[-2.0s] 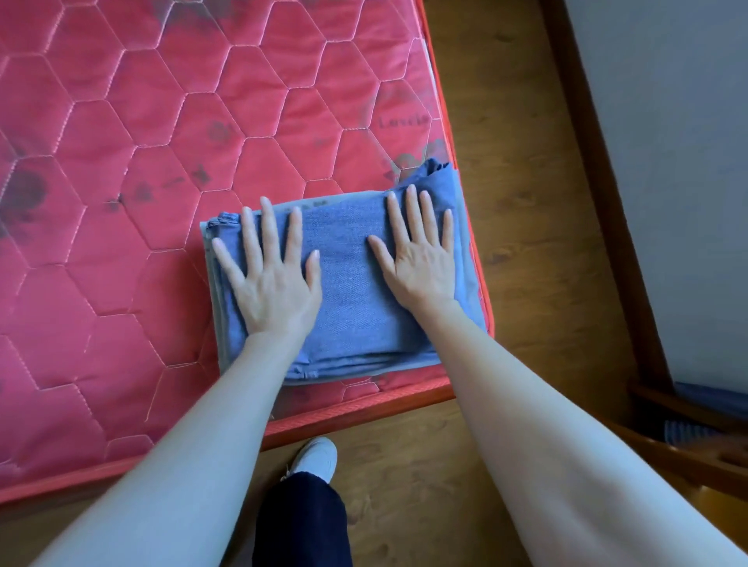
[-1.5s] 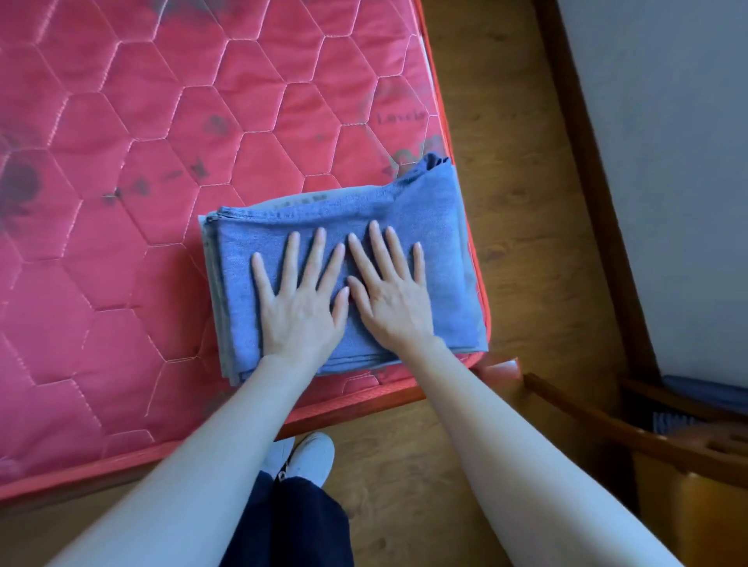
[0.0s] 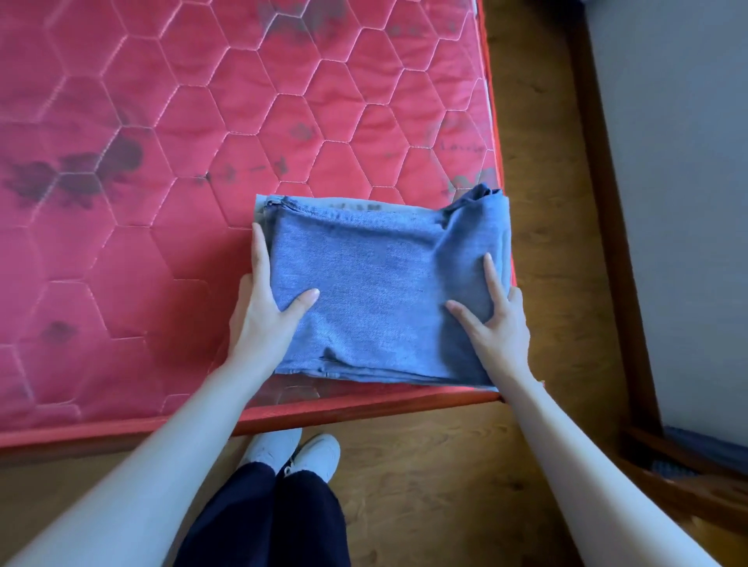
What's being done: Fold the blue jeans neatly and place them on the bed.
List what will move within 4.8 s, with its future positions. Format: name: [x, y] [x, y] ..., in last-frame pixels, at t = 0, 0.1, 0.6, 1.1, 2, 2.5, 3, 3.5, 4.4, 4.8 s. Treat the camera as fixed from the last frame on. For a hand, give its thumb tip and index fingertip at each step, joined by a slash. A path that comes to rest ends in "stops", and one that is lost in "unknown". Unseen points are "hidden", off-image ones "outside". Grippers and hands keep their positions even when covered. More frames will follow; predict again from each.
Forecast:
stack of folded blue jeans: [383, 292] [351, 296] outside outside outside stops
left hand: [314, 288]/[251, 223] [274, 293]/[201, 225] outside outside outside outside outside outside outside outside
right hand: [445, 302]/[487, 252] [420, 307]/[464, 253] [78, 265]/[91, 185] outside outside outside outside outside outside outside

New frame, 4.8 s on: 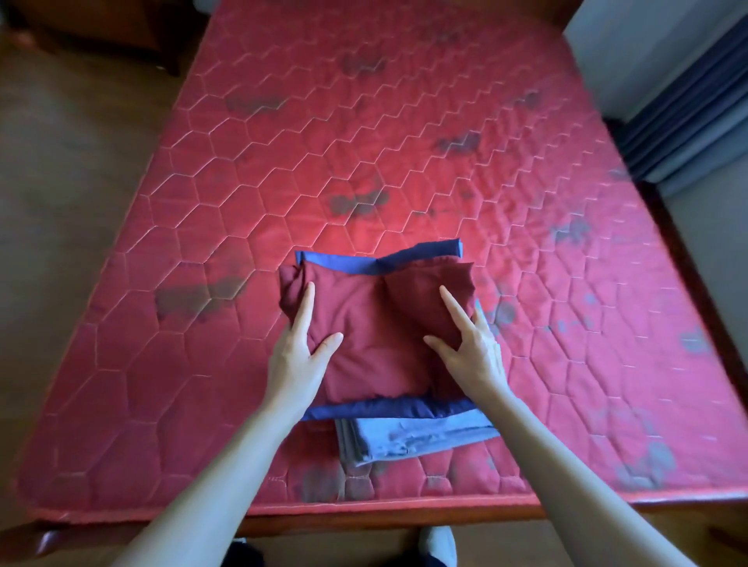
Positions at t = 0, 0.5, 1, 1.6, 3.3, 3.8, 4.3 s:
stack of folded blue jeans: [415, 435] [415, 435] [415, 435] [415, 435] [426, 450] [467, 513] [663, 559]
folded maroon and blue clothes: [379, 332] [445, 366] [430, 371] [427, 372] [420, 367] [472, 408] outside
left hand: [339, 333]/[309, 280] [415, 373]/[388, 328] [401, 383]/[374, 348] [405, 355]/[389, 328] unknown
right hand: [425, 335]/[448, 282] [481, 363]/[498, 319] [463, 374]/[480, 331] [437, 356]/[435, 329] [465, 379]/[474, 331] [533, 437]/[546, 371] outside

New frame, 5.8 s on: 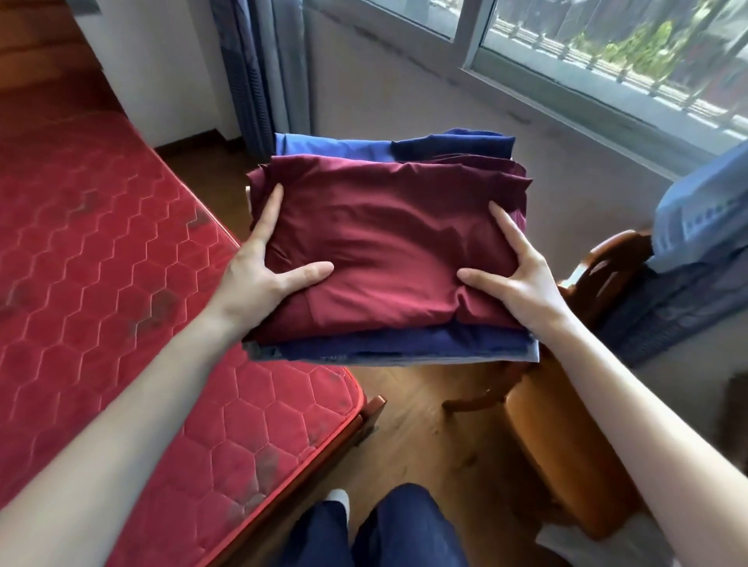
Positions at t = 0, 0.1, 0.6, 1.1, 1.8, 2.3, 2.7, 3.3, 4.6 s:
stack of folded blue jeans: [392, 360] [400, 340] [440, 260] [410, 203] [315, 91] [261, 43] [194, 24] outside [88, 91]
folded maroon and blue clothes: [392, 243] [399, 226] [430, 168] [385, 132] [285, 42] [223, 7] outside outside [57, 101]
left hand: [331, 267]/[284, 179] [345, 247]/[301, 166] [397, 180]/[351, 130] [362, 137]/[317, 107] [271, 38]/[228, 18] [214, 8]/outside outside outside [64, 97]/[42, 114]
right hand: [455, 273]/[489, 198] [461, 254]/[490, 187] [475, 182]/[491, 128] [422, 137]/[424, 96] [314, 47]/[307, 18] [249, 8]/outside outside outside [58, 90]/[33, 90]

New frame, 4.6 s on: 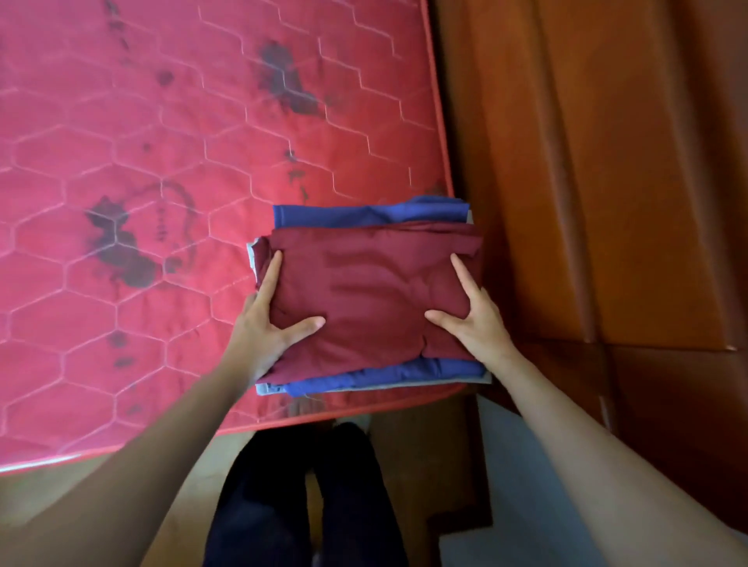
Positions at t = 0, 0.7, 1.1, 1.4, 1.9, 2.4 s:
folded maroon and blue clothes: [368, 296] [376, 320] stops
left hand: [323, 320]/[276, 248] [340, 345]/[292, 288] [368, 322]/[367, 290] [337, 336]/[324, 299] [348, 304]/[338, 270] [344, 294]/[330, 256]
right hand: [424, 309]/[454, 252] [418, 328]/[447, 281] [374, 308]/[369, 275] [414, 328]/[423, 294] [384, 303]/[385, 271] [400, 297]/[406, 261]

